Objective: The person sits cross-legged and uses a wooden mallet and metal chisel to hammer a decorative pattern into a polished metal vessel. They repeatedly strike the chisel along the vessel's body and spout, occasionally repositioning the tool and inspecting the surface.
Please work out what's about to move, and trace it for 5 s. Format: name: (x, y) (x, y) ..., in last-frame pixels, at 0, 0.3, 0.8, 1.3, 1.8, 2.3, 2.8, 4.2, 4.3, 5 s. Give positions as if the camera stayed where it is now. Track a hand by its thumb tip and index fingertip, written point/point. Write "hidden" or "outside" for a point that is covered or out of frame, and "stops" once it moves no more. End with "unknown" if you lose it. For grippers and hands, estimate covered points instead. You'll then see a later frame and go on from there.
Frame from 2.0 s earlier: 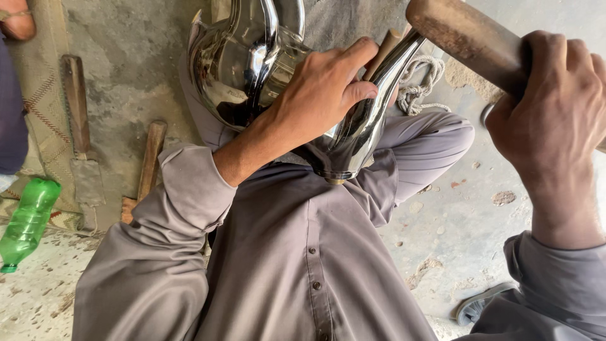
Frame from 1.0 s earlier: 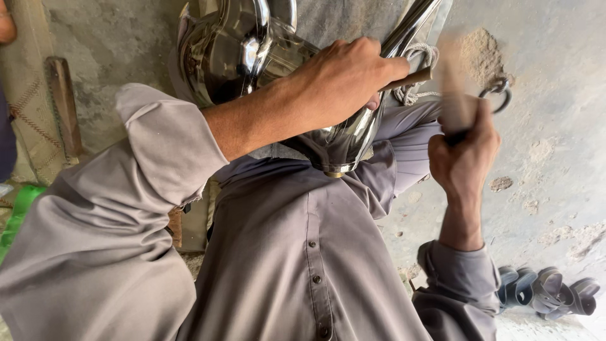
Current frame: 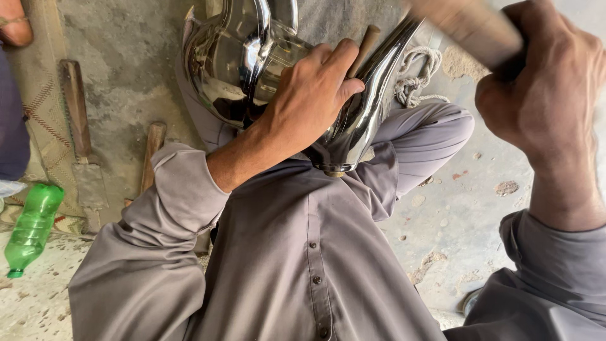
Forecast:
wooden mallet: (497, 47) (496, 59) (527, 65) (470, 162) (472, 105) (516, 50) (477, 87) (443, 172) (446, 175) (477, 86)
small brown chisel: (359, 59) (363, 51) (376, 65) (404, 123) (403, 86) (366, 65) (373, 74) (400, 131) (399, 136) (380, 76)
left hand: (363, 88)/(355, 55) (370, 79)/(359, 52) (375, 94)/(377, 57) (388, 112)/(403, 108) (388, 87)/(400, 71) (369, 91)/(364, 53) (371, 100)/(367, 66) (386, 120)/(399, 116) (383, 121)/(390, 119) (368, 101)/(374, 71)
right hand: (512, 66)/(507, 34) (518, 87)/(523, 59) (517, 96)/(525, 69) (455, 156)/(464, 150) (471, 122)/(481, 99) (501, 86)/(500, 53) (504, 108)/(502, 78) (427, 176)/(452, 160) (421, 171)/(451, 163) (491, 105)/(498, 70)

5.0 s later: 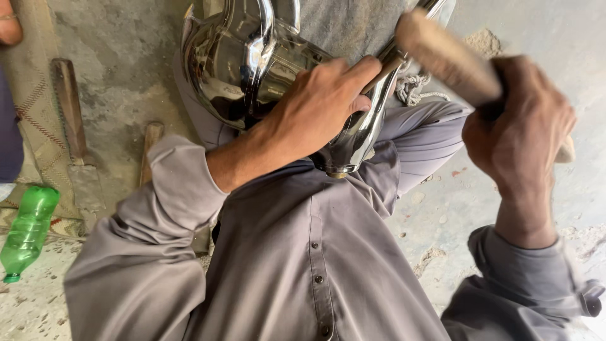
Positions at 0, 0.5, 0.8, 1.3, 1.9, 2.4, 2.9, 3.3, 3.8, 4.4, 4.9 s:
wooden mallet: (478, 83) (500, 77) (488, 91) (508, 119) (450, 154) (484, 78) (481, 104) (520, 96) (448, 185) (482, 104) (469, 114)
small brown chisel: (381, 74) (368, 80) (370, 77) (392, 101) (401, 119) (355, 90) (367, 87) (374, 92) (391, 150) (368, 98) (352, 107)
left hand: (368, 99)/(375, 69) (366, 109)/(363, 75) (373, 106)/(367, 75) (376, 115)/(384, 97) (383, 110)/(385, 105) (360, 112)/(355, 81) (367, 112)/(364, 81) (367, 117)/(372, 86) (371, 136)/(384, 134) (359, 119)/(364, 89) (357, 122)/(354, 92)
right hand: (492, 102)/(499, 67) (507, 104)/(504, 79) (520, 117)/(517, 94) (480, 139)/(497, 116) (429, 151)/(453, 140) (492, 91)/(515, 57) (499, 117)/(500, 101) (490, 124)/(499, 100) (409, 171)/(438, 163) (484, 118)/(503, 88) (493, 129)/(493, 107)

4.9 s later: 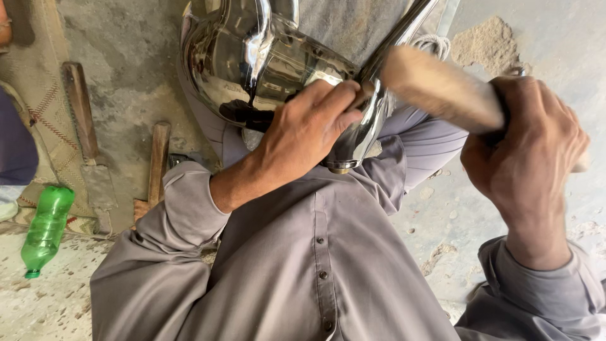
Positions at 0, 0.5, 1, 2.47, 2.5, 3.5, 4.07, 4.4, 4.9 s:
wooden mallet: (478, 106) (540, 89) (460, 171) (446, 92) (452, 90) (519, 150) (510, 116) (506, 100) (459, 83)
small brown chisel: (356, 102) (366, 89) (393, 136) (325, 118) (327, 111) (395, 120) (396, 119) (370, 106) (338, 108)
left hand: (362, 117)/(358, 87) (365, 115)/(367, 76) (373, 129)/(387, 122) (345, 119)/(325, 110) (347, 116)/(327, 109) (374, 130)/(391, 112) (368, 123)/(391, 105) (363, 122)/(367, 96) (353, 121)/(337, 115)
right hand: (504, 121)/(504, 98) (502, 123)/(524, 95) (439, 159)/(461, 153) (503, 122)/(496, 83) (509, 123)/(502, 87) (474, 145)/(493, 132) (473, 123)/(485, 109) (510, 107)/(521, 86) (512, 110)/(507, 80)

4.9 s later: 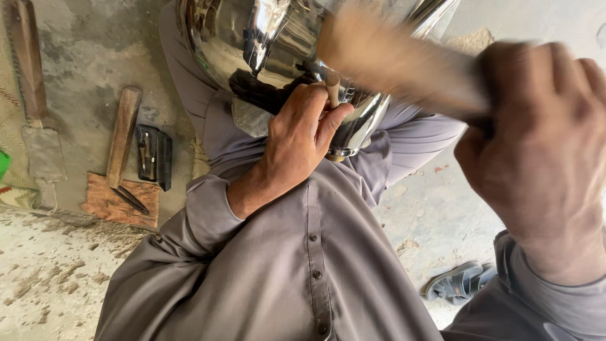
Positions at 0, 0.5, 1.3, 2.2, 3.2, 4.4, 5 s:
wooden mallet: (454, 83) (487, 64) (451, 153) (497, 68) (528, 81) (506, 76) (537, 21)
small brown chisel: (333, 95) (346, 93) (388, 121) (374, 22) (394, 68) (379, 39) (372, 51)
left hand: (348, 109)/(331, 102) (358, 108)/(344, 91) (367, 120)/(380, 105) (387, 54)/(370, 21) (389, 90)/(404, 61) (389, 70)/(377, 31) (381, 81)/(371, 46)
right hand: (498, 116)/(501, 86) (529, 105)/(527, 80) (454, 162)/(469, 148) (522, 71)/(525, 59) (519, 109)/(542, 84) (530, 86)/(527, 74) (557, 43)/outside

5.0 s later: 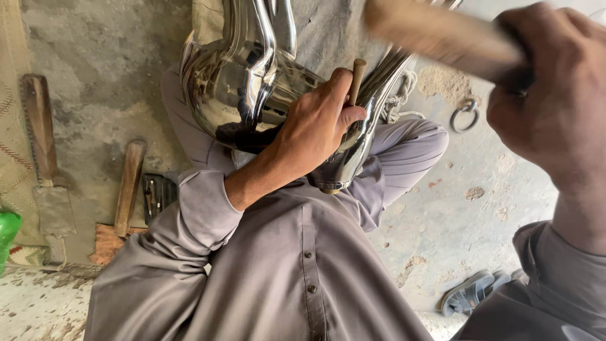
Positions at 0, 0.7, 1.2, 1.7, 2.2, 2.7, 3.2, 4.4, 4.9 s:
wooden mallet: (492, 55) (500, 133) (470, 172) (482, 108) (471, 45) (481, 73) (503, 61) (489, 147) (445, 176)
small brown chisel: (354, 89) (378, 115) (392, 147) (349, 80) (346, 79) (345, 86) (348, 88) (384, 127) (396, 155)
left hand: (366, 113)/(353, 85) (371, 123)/(387, 105) (378, 130)/(393, 130) (361, 102)/(346, 79) (357, 96)/(344, 73) (360, 104)/(341, 86) (362, 111)/(346, 87) (368, 131)/(384, 120) (376, 141)/(396, 140)
right hand: (513, 71)/(506, 35) (496, 149)/(510, 127) (465, 166)/(493, 158) (490, 131)/(499, 107) (501, 62)/(490, 28) (505, 92)/(505, 75) (503, 88)/(510, 53) (477, 157)/(494, 139) (437, 174)/(467, 169)

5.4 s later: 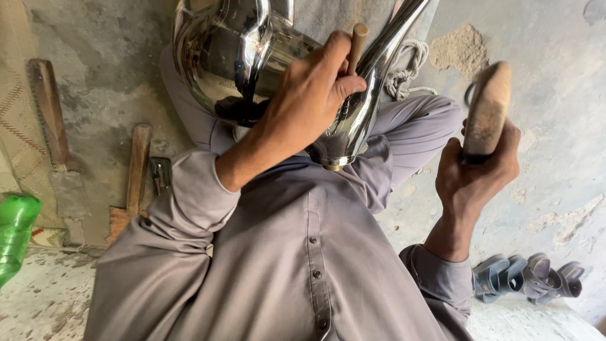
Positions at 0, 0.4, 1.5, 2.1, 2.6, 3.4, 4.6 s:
wooden mallet: (485, 128) (473, 71) (470, 66) (503, 46) (526, 67) (445, 162) (469, 46)
small brown chisel: (353, 57) (361, 59) (345, 69) (343, 76) (355, 80) (396, 142) (357, 70)
left hand: (364, 81)/(353, 53) (366, 84)/(353, 59) (358, 86)/(345, 63) (358, 95)/(343, 73) (362, 104)/(358, 71) (379, 130)/(398, 126) (363, 94)/(356, 55)
right hand: (463, 146)/(488, 122) (491, 74)/(485, 61) (509, 85)/(499, 59) (519, 88)/(521, 50) (515, 89)/(520, 57) (442, 156)/(477, 158) (498, 59)/(491, 29)

